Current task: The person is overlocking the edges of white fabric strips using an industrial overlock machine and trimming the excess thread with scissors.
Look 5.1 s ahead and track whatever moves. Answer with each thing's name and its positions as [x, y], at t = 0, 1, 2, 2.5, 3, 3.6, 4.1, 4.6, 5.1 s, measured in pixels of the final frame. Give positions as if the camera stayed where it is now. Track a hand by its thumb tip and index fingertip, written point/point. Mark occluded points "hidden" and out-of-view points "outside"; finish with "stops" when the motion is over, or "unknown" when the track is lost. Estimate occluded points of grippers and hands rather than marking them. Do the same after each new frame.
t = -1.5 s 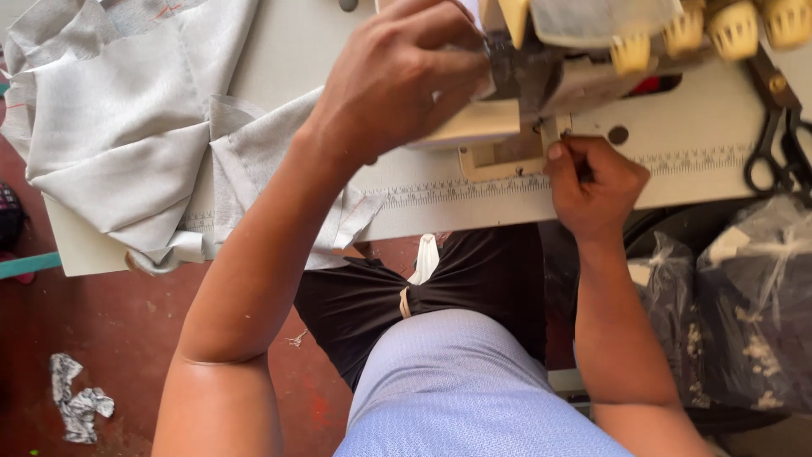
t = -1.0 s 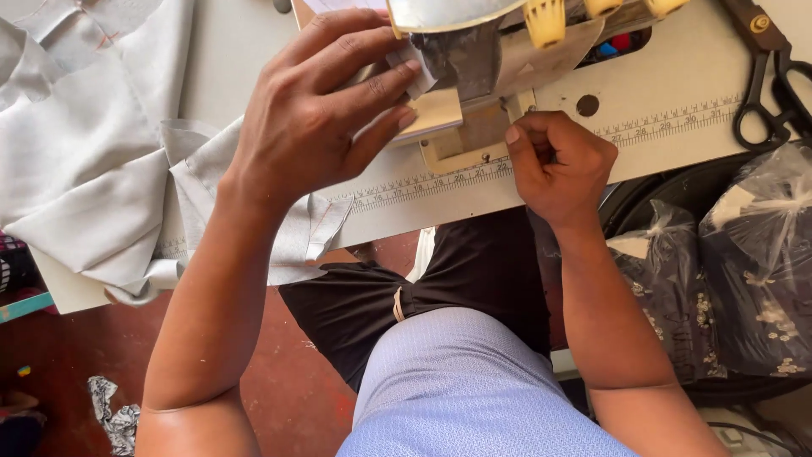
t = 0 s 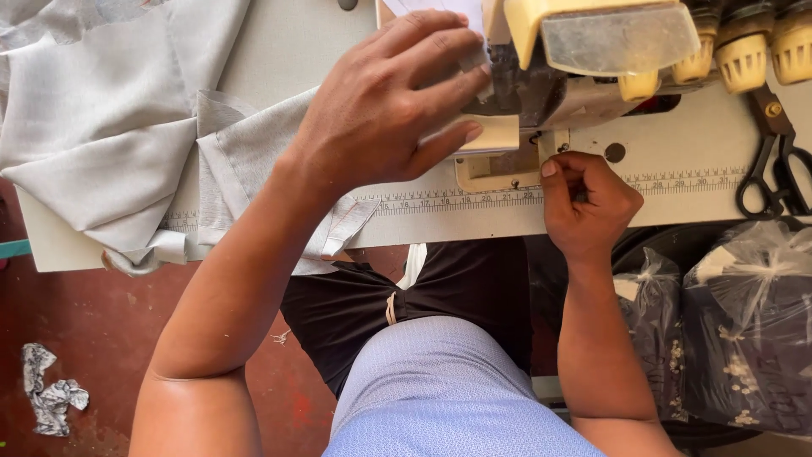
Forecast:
black tailor scissors: [777, 142] [777, 142] [777, 142] [777, 142] [777, 142] [777, 142] [777, 142] [779, 125] [718, 213]
long white fabric strip: [438, 13] [430, 31] [415, 59] [403, 38] [395, 23] [376, 31] [351, 39] [345, 36] [327, 106]
left hand: [486, 119]/[482, 75] [508, 179]/[487, 96] [498, 167]/[478, 114] [503, 162]/[480, 102] [485, 162]/[475, 80] [493, 171]/[491, 81] [489, 179]/[475, 93] [500, 172]/[471, 72] [426, 177]/[401, 160]
right hand: [551, 161]/[553, 162] [552, 161]/[554, 163] [375, 399]/[331, 397] [542, 185]/[549, 188] [538, 178]/[546, 183] [544, 174]/[550, 178] [555, 182]/[559, 181] [734, 92]/[760, 68] [688, 197]/[692, 193]

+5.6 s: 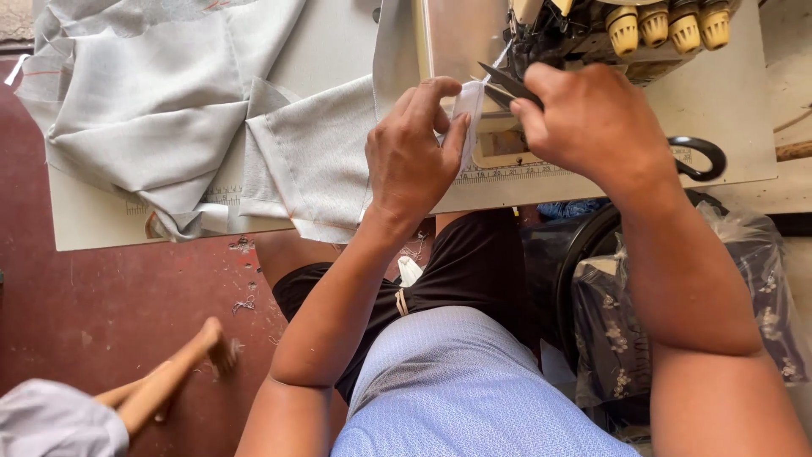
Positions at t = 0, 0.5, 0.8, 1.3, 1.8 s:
black tailor scissors: [596, 124] [590, 129] [539, 199] [451, 268] [470, 270]
long white fabric strip: [396, 70] [393, 82] [433, 221] [351, 256] [371, 244]
long white fabric strip: hidden hidden [406, 33] [366, 96] [346, 115]
left hand: [463, 115]/[456, 95] [474, 134]/[466, 94] [456, 323]/[480, 286] [333, 399]/[332, 375] [367, 150]/[352, 158]
right hand: [520, 108]/[545, 107] [526, 106]/[548, 118] [501, 180]/[507, 196] [441, 223]/[411, 230] [466, 254]/[453, 256]

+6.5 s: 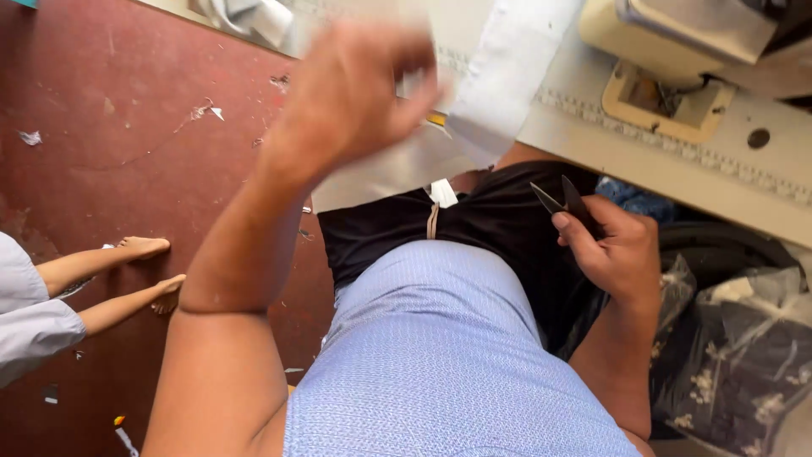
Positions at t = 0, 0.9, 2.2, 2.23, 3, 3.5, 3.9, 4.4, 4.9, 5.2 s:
black tailor scissors: [584, 226] [530, 252] [497, 241] [496, 243] [566, 222] [579, 220] [550, 224] [564, 251] [639, 243] [572, 215]
long white fabric strip: [387, 171] [339, 162] [335, 169] [335, 170] [493, 227] [507, 217] [394, 180] [378, 183] [461, 213] [441, 213]
long white fabric strip: [510, 70] [478, 132] [483, 123] [484, 123] [490, 93] [490, 93] [490, 93] [490, 93] [490, 93] [525, 129]
right hand: [559, 217]/[563, 225] [515, 236]/[527, 241] [454, 249]/[483, 225] [462, 238]/[482, 228] [545, 236]/[531, 188] [580, 219]/[582, 210] [553, 222]/[554, 211] [526, 251]/[537, 220] [601, 232]/[624, 222] [519, 217]/[542, 174]

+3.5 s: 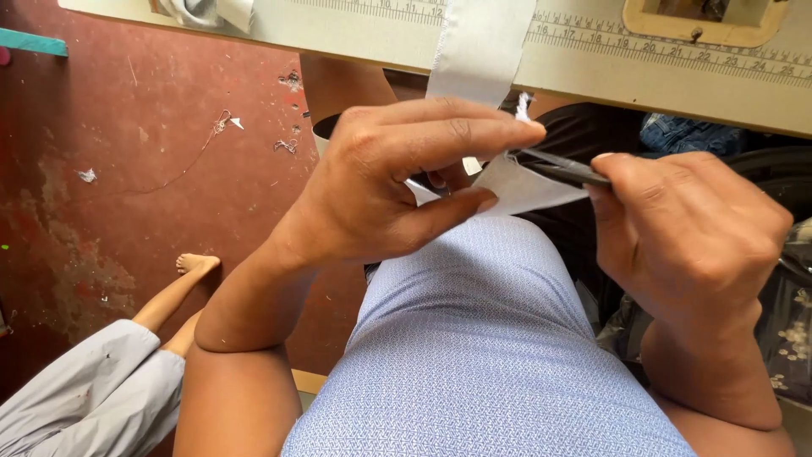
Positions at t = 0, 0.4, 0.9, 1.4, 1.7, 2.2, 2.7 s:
black tailor scissors: [596, 178] [562, 188] [589, 215] [691, 190] [600, 171] [656, 279] [677, 238]
long white fabric strip: [488, 190] [355, 167] [353, 172] [474, 188] [444, 192] stops
long white fabric strip: [482, 48] [482, 48] [482, 48] [482, 48] [527, 80] [569, 90] [481, 104]
left hand: [492, 184]/[531, 132] [512, 210]/[554, 151] [522, 217]/[548, 161] [426, 166]/[427, 130] [498, 178]/[508, 147] outside [419, 38]/outside
right hand: [596, 177]/[600, 165] [564, 184]/[566, 172] [545, 221]/[553, 184] [643, 184]/[670, 169] [539, 182]/[560, 129] [622, 310]/[612, 283] [651, 247]/[656, 194]

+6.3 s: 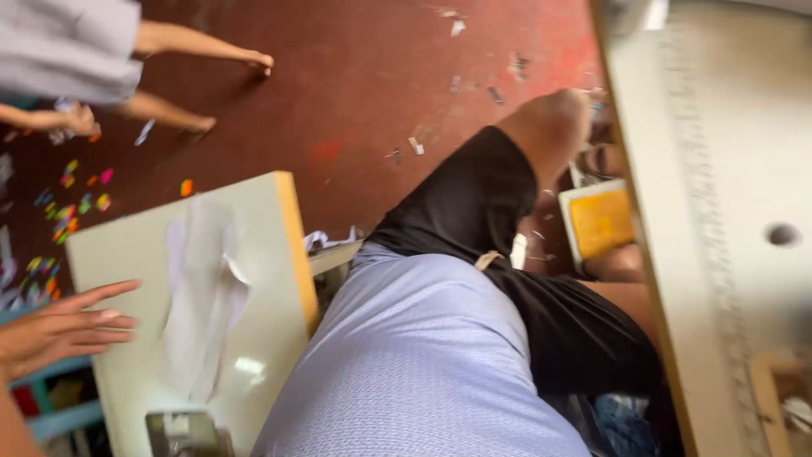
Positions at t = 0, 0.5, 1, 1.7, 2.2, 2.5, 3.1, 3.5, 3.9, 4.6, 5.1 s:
small hemmed white fabric piece: hidden hidden hidden [727, 392] outside outside outside outside outside outside outside
left hand: [111, 310]/[132, 281] outside outside [646, 314]/outside outside outside outside outside outside outside outside

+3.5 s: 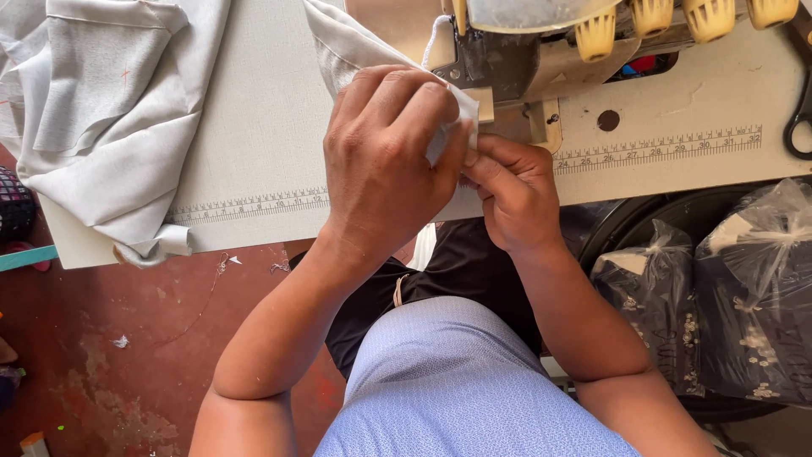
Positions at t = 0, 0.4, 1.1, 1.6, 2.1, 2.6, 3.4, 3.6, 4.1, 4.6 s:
black tailor scissors: [802, 95] [802, 95] [802, 95] [802, 95] [802, 95] [802, 95] [802, 95] [802, 95] [802, 95] outside
small hemmed white fabric piece: [387, 76] [396, 85] [394, 84] [379, 86] [385, 59] [384, 50] [369, 24] [366, 7] outside [341, 10]
left hand: [459, 113]/[443, 121] [453, 89]/[457, 73] [447, 71]/[450, 56] [449, 155]/[457, 147] [456, 163]/[461, 137] [451, 164]/[457, 138] [442, 187]/[459, 111] [443, 179]/[462, 94] [438, 171]/[456, 60] [455, 124]/[405, 18]
right hand: [469, 150]/[459, 165] [477, 137]/[473, 159] [475, 132]/[467, 160] [475, 154]/[468, 171] [476, 143]/[471, 159] [478, 139]/[471, 156] [482, 115]/[487, 150] [485, 100]/[500, 146] [545, 103]/[545, 140] [771, 22]/outside

